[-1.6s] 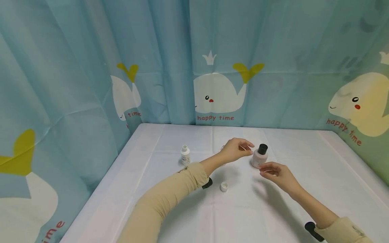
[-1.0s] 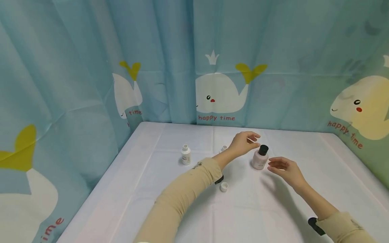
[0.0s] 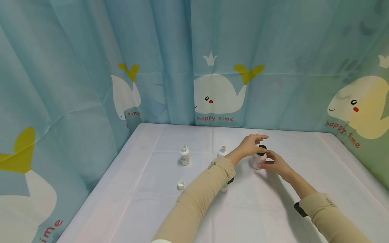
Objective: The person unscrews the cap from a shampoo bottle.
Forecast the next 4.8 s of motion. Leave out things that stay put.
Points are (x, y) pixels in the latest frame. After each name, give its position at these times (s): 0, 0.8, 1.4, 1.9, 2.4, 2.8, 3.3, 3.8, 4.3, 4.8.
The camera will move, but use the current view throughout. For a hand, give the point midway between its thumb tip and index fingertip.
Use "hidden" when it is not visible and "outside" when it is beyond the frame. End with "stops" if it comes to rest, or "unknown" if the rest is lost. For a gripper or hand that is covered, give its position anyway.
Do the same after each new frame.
pink shampoo bottle: (259, 161) (259, 161) (261, 159) (262, 156) (259, 155) (255, 158) (249, 161) (241, 167) (237, 173) (234, 171)
black bottle cap: (262, 150) (262, 150) (264, 148) (265, 145) (262, 142) (256, 145) (247, 147) (237, 152) (229, 156) (226, 152)
left hand: (268, 143) (266, 147) (268, 145) (269, 142) (267, 140) (261, 142) (251, 144) (239, 149) (230, 154) (229, 150)
right hand: (261, 158) (259, 158) (261, 156) (262, 153) (260, 151) (255, 155) (248, 157) (239, 163) (233, 169) (231, 165)

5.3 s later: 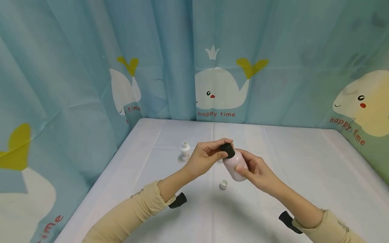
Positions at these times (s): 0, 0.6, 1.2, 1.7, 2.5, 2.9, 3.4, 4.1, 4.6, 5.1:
left hand: (230, 148) (229, 145) (229, 139) (226, 144) (225, 147) (224, 138) (227, 146) (224, 150) (224, 152) (224, 148)

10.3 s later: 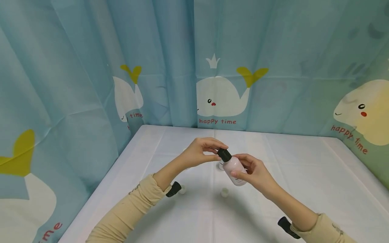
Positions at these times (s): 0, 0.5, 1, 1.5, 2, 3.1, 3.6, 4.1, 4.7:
pink shampoo bottle: (235, 171) (237, 172) (237, 172) (237, 173) (237, 174) (243, 171) (246, 171) (254, 167) (259, 163)
black bottle cap: (224, 155) (226, 156) (225, 155) (226, 156) (226, 157) (227, 155) (233, 160) (239, 168) (253, 184)
left hand: (224, 154) (225, 155) (230, 143) (226, 157) (227, 158) (229, 154) (236, 162) (241, 170) (254, 187)
right hand: (232, 166) (234, 168) (233, 167) (234, 168) (234, 168) (241, 166) (244, 166) (253, 163) (258, 159)

